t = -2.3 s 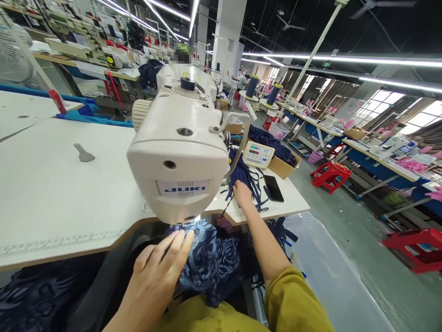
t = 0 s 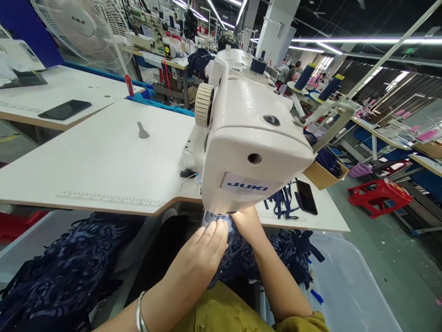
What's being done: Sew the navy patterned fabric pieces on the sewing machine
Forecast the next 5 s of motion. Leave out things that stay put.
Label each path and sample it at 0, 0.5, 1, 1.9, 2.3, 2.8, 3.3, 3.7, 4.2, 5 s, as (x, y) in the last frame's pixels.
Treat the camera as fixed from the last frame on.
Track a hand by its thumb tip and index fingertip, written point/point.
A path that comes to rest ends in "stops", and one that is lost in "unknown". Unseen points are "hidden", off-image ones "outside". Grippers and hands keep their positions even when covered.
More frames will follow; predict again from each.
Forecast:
navy patterned fabric garment: (233, 254) (234, 252) (236, 251) (234, 255) (233, 256) (234, 255) (235, 254) (217, 247) (201, 246) (213, 267)
left hand: (224, 246)/(233, 227) (225, 241)/(230, 224) (227, 238)/(230, 222) (225, 240)/(226, 223) (227, 241)/(229, 224) (228, 239)/(230, 223) (227, 239)/(229, 223) (188, 241)/(194, 234) (134, 235)/(139, 236) (214, 247)/(218, 238)

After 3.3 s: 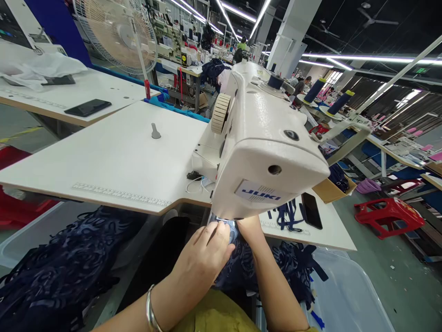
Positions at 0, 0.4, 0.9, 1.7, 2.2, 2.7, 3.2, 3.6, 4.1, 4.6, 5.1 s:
navy patterned fabric garment: (238, 261) (220, 252) (202, 249) (216, 272) (217, 281) (219, 279) (225, 275) (222, 274) (221, 278) (220, 279) (216, 272)
navy strap with adjuster: hidden hidden hidden hidden hidden hidden (231, 249) (241, 239) (258, 263) (259, 270) (244, 245)
left hand: (231, 245)/(233, 229) (191, 243)/(197, 237) (140, 232)/(144, 234) (218, 252)/(222, 243) (213, 257)/(213, 263) (212, 265)/(218, 271) (217, 273)/(219, 280) (218, 258)/(207, 265) (221, 265)/(217, 268) (220, 265)/(219, 267) (219, 255)/(212, 251)
right hand: (232, 203)/(225, 192) (230, 203)/(226, 192) (258, 204)/(255, 201) (225, 255)/(222, 246) (221, 261)/(218, 266) (225, 263)/(218, 265) (235, 256)/(229, 246) (242, 245)/(242, 243) (232, 263)/(232, 264) (233, 264)/(231, 270) (227, 246)/(225, 246)

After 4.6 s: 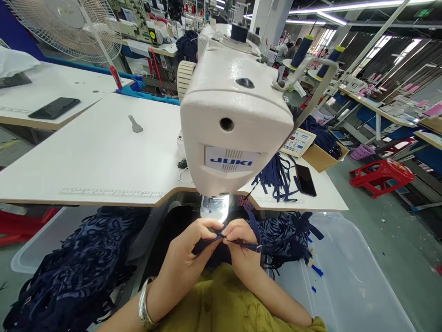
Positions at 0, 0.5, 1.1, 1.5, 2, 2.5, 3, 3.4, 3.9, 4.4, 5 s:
navy patterned fabric garment: (215, 251) (213, 246) (217, 237) (223, 235) (225, 239) (222, 246) (222, 248) (221, 248) (223, 239) (225, 236) (227, 235)
navy strap with adjuster: (251, 238) (237, 219) (232, 199) (228, 201) (231, 202) (247, 221) (252, 231) (244, 217) (230, 200) (227, 201) (224, 202)
left hand: (215, 240)/(214, 241) (214, 232)/(207, 229) (207, 233)/(224, 222) (210, 231)/(224, 218) (218, 228)/(226, 220) (214, 226)/(219, 224) (215, 230)/(214, 236) (218, 232)/(215, 225) (206, 231)/(225, 222) (216, 223)/(224, 211) (206, 228)/(226, 220)
right hand: (226, 236)/(226, 242) (220, 223)/(219, 223) (222, 207)/(225, 197) (229, 195)/(232, 197) (225, 210)/(233, 218) (223, 229)/(226, 227) (227, 230)/(223, 233) (224, 223)/(222, 223) (225, 203)/(226, 199) unknown

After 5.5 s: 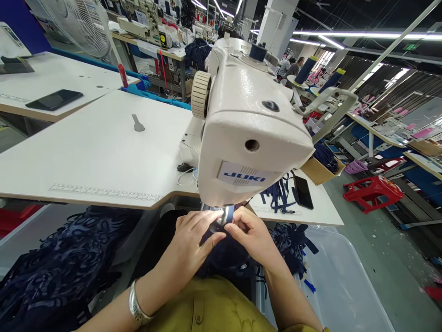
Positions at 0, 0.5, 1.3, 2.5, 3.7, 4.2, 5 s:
navy patterned fabric garment: (225, 255) (223, 258) (221, 263) (222, 246) (223, 244) (220, 242) (229, 257)
navy strap with adjuster: (229, 215) (235, 218) (243, 228) (225, 212) hidden hidden hidden
left hand: (221, 236)/(221, 218) (221, 236)/(226, 227) (220, 242)/(228, 236) (213, 228)/(227, 215) (214, 227)/(221, 213) (215, 232)/(224, 218) (210, 256)/(214, 247)
right hand: (226, 226)/(232, 231) (228, 236)/(225, 235) (228, 241)/(229, 240) (225, 197)/(219, 203) (225, 208)/(221, 208) unknown

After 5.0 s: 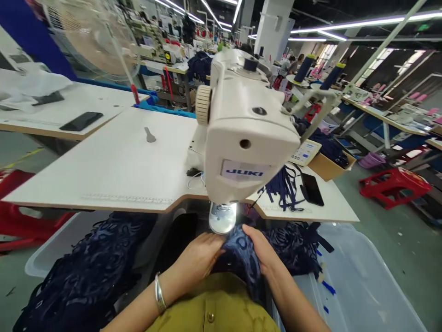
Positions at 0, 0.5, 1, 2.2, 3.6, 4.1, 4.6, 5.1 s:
navy patterned fabric garment: (240, 254) (242, 251) (236, 253) (233, 239) stops
left hand: (223, 253)/(226, 245) (230, 251)/(226, 249) (235, 260)/(234, 236) (219, 230)/(232, 219) (217, 233)/(233, 220) (222, 226)/(229, 213) stops
right hand: (242, 225)/(241, 240) (237, 223)/(237, 235) (232, 243)/(229, 248) (237, 207)/(237, 209) (239, 212)/(236, 207) (238, 204)/(238, 205) (239, 205)/(241, 207) (239, 205)/(241, 207)

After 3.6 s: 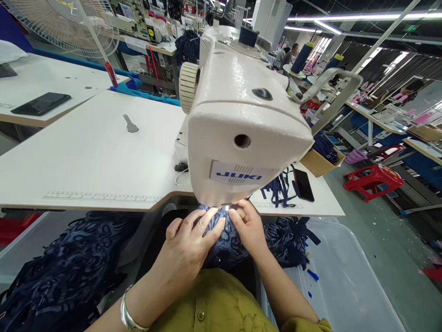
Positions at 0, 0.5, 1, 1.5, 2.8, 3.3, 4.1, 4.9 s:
left hand: (206, 236)/(225, 221) (212, 228)/(219, 214) (212, 227)/(219, 212) (213, 227)/(219, 212) (221, 238)/(215, 215) (212, 240)/(222, 221) (213, 235)/(221, 218) (210, 238)/(221, 218)
right hand: (231, 212)/(228, 205) (230, 202)/(229, 204) (231, 203)/(233, 206) (231, 203)/(233, 206) (228, 205)/(229, 207) (228, 205)/(228, 203) (229, 204)/(227, 203) (237, 210)/(228, 224)

